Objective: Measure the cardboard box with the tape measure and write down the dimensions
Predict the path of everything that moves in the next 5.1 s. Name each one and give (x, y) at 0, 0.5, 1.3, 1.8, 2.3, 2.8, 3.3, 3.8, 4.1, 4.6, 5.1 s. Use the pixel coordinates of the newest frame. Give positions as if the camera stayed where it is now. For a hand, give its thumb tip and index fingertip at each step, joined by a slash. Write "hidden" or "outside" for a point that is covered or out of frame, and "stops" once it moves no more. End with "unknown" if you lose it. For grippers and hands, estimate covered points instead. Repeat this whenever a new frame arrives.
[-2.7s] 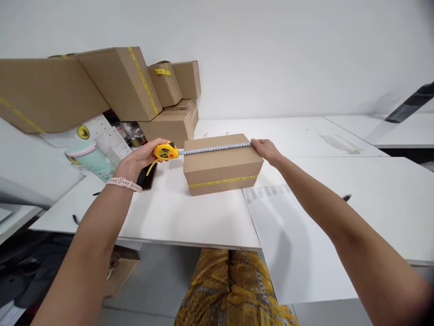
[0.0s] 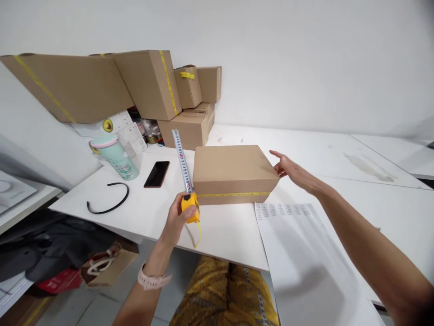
yellow tape measure: (191, 207) (189, 174) (245, 227) (245, 224) (238, 234) (241, 288) (251, 298) (219, 235) (206, 215) (203, 214) (203, 214)
cardboard box with yellow tape: (234, 173) (235, 168) (236, 160) (235, 160) (236, 163) (226, 166) stops
black and clear pen: (372, 232) (372, 232) (372, 232) (372, 232) (372, 232) (372, 232) (372, 232) (372, 232) (355, 238) (349, 217) (302, 206)
left hand: (198, 207)/(191, 196) (200, 170)/(195, 163) (258, 231)/(251, 214) (258, 235)/(248, 213) (252, 252)/(239, 219) (248, 321)/(244, 264) outside/(248, 263) (223, 243)/(222, 215) (208, 219)/(207, 201) (275, 256)/(273, 237) (281, 257)/(273, 232)

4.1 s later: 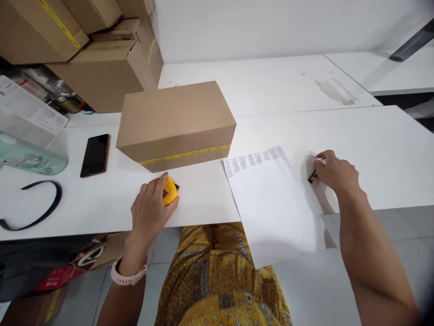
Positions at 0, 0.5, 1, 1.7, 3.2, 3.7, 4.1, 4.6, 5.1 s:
black and clear pen: (316, 172) (318, 162) (262, 159) (262, 157) (260, 154) stops
left hand: (171, 195)/(166, 175) (244, 210)/(242, 193) (250, 207)/(243, 187) (250, 205)/(240, 186) stops
right hand: (314, 164)/(320, 162) (307, 163)/(320, 158) (245, 155)/(245, 167) (240, 165)/(247, 169) stops

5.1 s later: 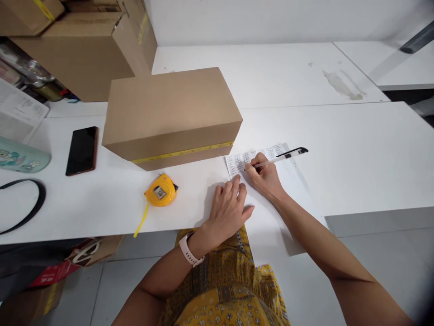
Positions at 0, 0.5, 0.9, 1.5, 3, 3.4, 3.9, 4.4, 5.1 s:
yellow tape measure: (161, 191) (161, 191) (161, 191) (161, 191) (161, 191) (161, 191) (161, 191) (161, 191) (175, 199)
black and clear pen: (276, 158) (279, 154) (277, 157) (277, 156) (276, 156) (277, 156) (277, 155) (321, 156) (328, 157)
left hand: (251, 204)/(243, 186) (249, 202)/(249, 184) (252, 199)/(249, 183) (253, 199)/(249, 183) (252, 198)/(249, 183) (252, 198)/(249, 184) (252, 198)/(249, 183) (251, 198)/(251, 185) (186, 204)/(176, 185)
right hand: (245, 166)/(253, 170) (247, 162)/(254, 166) (247, 164)/(253, 168) (248, 164)/(254, 168) (248, 164)/(255, 168) (248, 164)/(255, 167) (249, 164)/(256, 167) (284, 143)/(285, 143) (305, 162)/(294, 153)

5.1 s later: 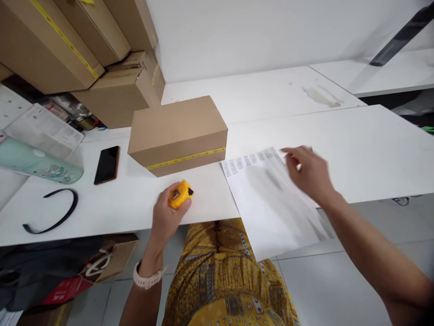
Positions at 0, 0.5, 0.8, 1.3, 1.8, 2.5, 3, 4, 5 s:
yellow tape measure: (180, 195) (177, 190) (95, 128) (93, 133) (106, 131) (100, 128) (192, 184) (197, 176) (103, 153)
cardboard box with yellow tape: (178, 135) (178, 135) (178, 135) (178, 135) (178, 135) (178, 135) (178, 135) (178, 135) (179, 121)
left hand: (189, 198)/(181, 184) (176, 193)/(179, 174) (89, 113)/(100, 118) (95, 121)/(108, 125) (101, 119)/(116, 125) (95, 117)/(110, 122) (179, 184)/(195, 173) (185, 163)/(199, 163) (107, 149)/(116, 137)
right hand: (284, 158)/(276, 153) (209, 170)/(218, 181) (221, 89)/(228, 101) (211, 107)/(217, 117) (208, 110)/(212, 120) (210, 108)/(215, 111) (168, 93)/(178, 100) (169, 99)/(177, 107) (196, 78)/(203, 88)

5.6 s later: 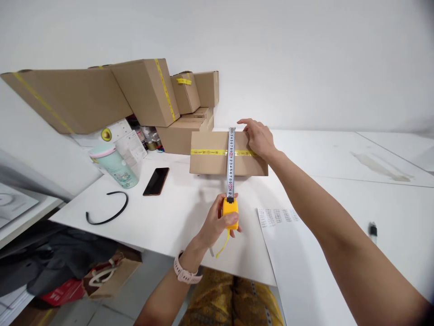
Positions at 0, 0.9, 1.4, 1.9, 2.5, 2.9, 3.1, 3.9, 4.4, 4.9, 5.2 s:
yellow tape measure: (231, 213) (237, 211) (227, 229) (243, 255) (267, 293) (211, 225) (208, 218) stops
cardboard box with yellow tape: (228, 154) (228, 153) (228, 159) (225, 164) stops
black and clear pen: (373, 234) (373, 234) (373, 234) (373, 234) (373, 234) (374, 251) (383, 240) (329, 220) (324, 216) (319, 217) (318, 216)
left hand: (239, 215)/(236, 200) (248, 216)/(239, 205) (239, 242)/(231, 218) unknown
right hand: (249, 133)/(237, 125) (242, 134)/(232, 129) (235, 143)/(237, 135) (299, 174)/(276, 166) (308, 261)/(300, 255) (360, 229)/(370, 231) (389, 235)/(375, 227) (288, 207)/(290, 218) (287, 214)/(297, 222) (285, 216)/(294, 223) (285, 216)/(294, 224)

